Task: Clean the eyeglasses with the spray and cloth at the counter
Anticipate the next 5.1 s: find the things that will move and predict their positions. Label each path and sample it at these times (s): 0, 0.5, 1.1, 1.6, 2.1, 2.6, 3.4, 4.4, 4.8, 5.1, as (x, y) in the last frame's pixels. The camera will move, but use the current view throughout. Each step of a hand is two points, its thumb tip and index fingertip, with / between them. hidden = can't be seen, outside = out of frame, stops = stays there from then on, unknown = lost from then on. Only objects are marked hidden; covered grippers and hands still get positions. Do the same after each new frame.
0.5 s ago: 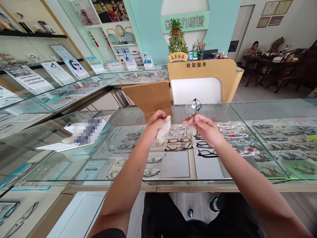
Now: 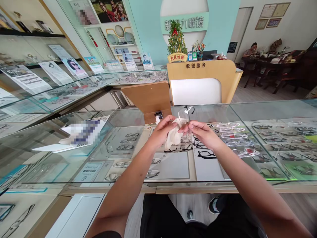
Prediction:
beige cleaning cloth: (174, 135) (176, 131) (183, 133) (181, 133) (181, 132) (187, 136) (187, 143) (184, 136) (196, 100) (193, 102)
black half-rim eyeglasses with tag: (186, 121) (190, 118) (191, 118) (194, 119) (190, 118) (191, 117) (188, 119) (186, 115) (195, 61) (199, 66)
left hand: (179, 123)/(177, 124) (178, 123)/(176, 123) (183, 127)/(185, 126) (179, 122)/(178, 128) (178, 122)/(174, 131) (185, 129)/(181, 127) (191, 135)/(190, 131) (186, 126)/(183, 125) (193, 77)/(192, 92) (203, 95)/(198, 86)
right hand: (189, 125)/(185, 133) (191, 122)/(186, 127) (192, 121)/(188, 127) (193, 120)/(189, 125) (189, 121)/(186, 126) (191, 122)/(185, 127) (186, 125)/(179, 125) (186, 126)/(175, 119) (204, 69)/(187, 69) (201, 75)/(191, 78)

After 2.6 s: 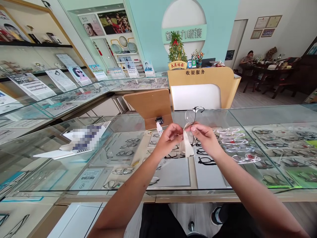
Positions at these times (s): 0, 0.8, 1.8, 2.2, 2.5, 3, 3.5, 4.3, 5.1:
beige cleaning cloth: (188, 142) (188, 149) (184, 142) (196, 107) (193, 109) (193, 113) (194, 113) (194, 112) (177, 104)
black half-rim eyeglasses with tag: (192, 123) (188, 126) (186, 122) (194, 73) (197, 77) (193, 84) (193, 85) (194, 84) (194, 92)
left hand: (185, 135)/(181, 132) (191, 142)/(190, 137) (187, 132)/(184, 131) (192, 87)/(192, 100) (202, 103)/(197, 94) (194, 95)/(190, 109) (191, 94)/(191, 104) (199, 99)/(196, 97) (171, 85)/(178, 87)
right hand: (191, 128)/(186, 133) (187, 132)/(180, 131) (186, 132)/(176, 125) (202, 80)/(187, 80) (200, 85)/(191, 87) (198, 87)/(189, 90) (194, 88)/(182, 91) (197, 88)/(185, 90) (197, 93)/(194, 101)

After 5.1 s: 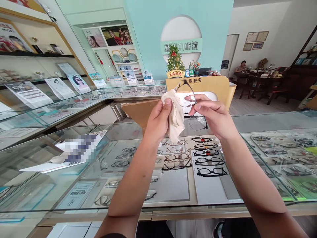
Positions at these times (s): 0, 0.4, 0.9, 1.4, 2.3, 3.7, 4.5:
black half-rim eyeglasses with tag: (191, 106) (188, 113) (188, 113) (187, 113) (187, 118) (186, 118) (200, 105)
left hand: (169, 98)/(176, 98) (173, 98)/(176, 105) (185, 114)/(183, 105) (176, 101)/(181, 113) (174, 101)/(176, 114) (173, 99)/(175, 110) (167, 96)/(171, 110)
right hand: (194, 106)/(192, 114) (187, 112)/(184, 120) (186, 113)/(186, 124) (183, 117)/(187, 128) (182, 122)/(187, 131) (178, 120)/(181, 127) (204, 102)/(208, 120)

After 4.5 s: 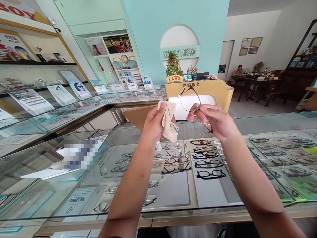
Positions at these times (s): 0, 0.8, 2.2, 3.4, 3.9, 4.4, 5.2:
beige cleaning cloth: (169, 121) (170, 124) (152, 115) (153, 117) (155, 113) (154, 118) (153, 114)
black half-rim eyeglasses with tag: (195, 109) (194, 120) (179, 99) stops
left hand: (166, 102)/(170, 115) (194, 131)/(183, 103) (173, 109)/(152, 90) (174, 110)/(149, 93) (172, 109)/(154, 90) (175, 111)/(148, 94) (171, 108)/(147, 91)
right hand: (199, 107)/(204, 123) (197, 123)/(204, 138) (192, 111)/(208, 81) (193, 110)/(200, 87) (192, 112)/(206, 84) stops

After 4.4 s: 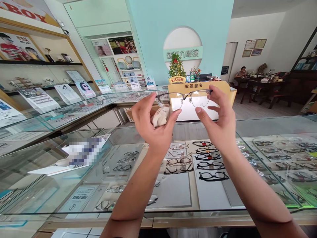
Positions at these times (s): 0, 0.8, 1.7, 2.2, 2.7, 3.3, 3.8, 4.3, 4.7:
beige cleaning cloth: (159, 118) (158, 114) (159, 115) (158, 112) (163, 116) (165, 117) (164, 118) (173, 128) (178, 134)
black half-rim eyeglasses with tag: (184, 99) (183, 98) (183, 98) (181, 98) (187, 101) (189, 103) (190, 102) (192, 98) (196, 101)
left hand: (180, 111)/(154, 94) (176, 108)/(153, 91) (176, 110)/(153, 91) (172, 108)/(152, 89) (179, 112)/(157, 93) (181, 112)/(160, 94) (184, 115)/(160, 94) (178, 101)/(174, 101) (187, 105)/(194, 115)
right hand: (198, 111)/(208, 86) (198, 112)/(210, 85) (206, 107)/(208, 90) (211, 108)/(210, 89) (220, 101)/(213, 94) (219, 96)/(210, 99) (220, 97)/(211, 99) (204, 106)/(201, 101) (196, 113)/(194, 112)

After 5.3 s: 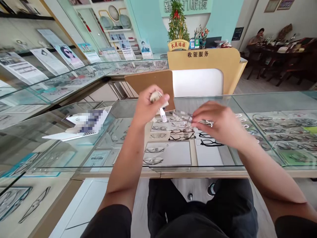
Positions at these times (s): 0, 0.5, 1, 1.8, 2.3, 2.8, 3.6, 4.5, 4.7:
beige cleaning cloth: (158, 99) hidden hidden (168, 94) (178, 79) (184, 84) (186, 86) (179, 80) (183, 83)
black half-rim eyeglasses with tag: (191, 120) (177, 147) (177, 147) (180, 145) stops
dark-framed eyeglasses with thin metal temples: (182, 136) (182, 136) (183, 135) (188, 84) (201, 57) (203, 62) (206, 64) (192, 62) (200, 61)
left hand: (171, 97)/(161, 99) (180, 138)/(176, 137) (179, 139)/(176, 138) (188, 91)/(179, 94) (197, 73)/(191, 78) (203, 88)/(198, 78) (203, 89)/(200, 80) (196, 78)/(187, 73) (203, 84)/(192, 75)
right hand: (192, 125)/(192, 128) (184, 148)/(185, 152) (183, 148)/(184, 152) (212, 107)/(208, 111) (201, 76)/(202, 79) (203, 73)/(203, 79) (213, 66)/(236, 45) (210, 85)/(204, 72) (195, 79)/(190, 74)

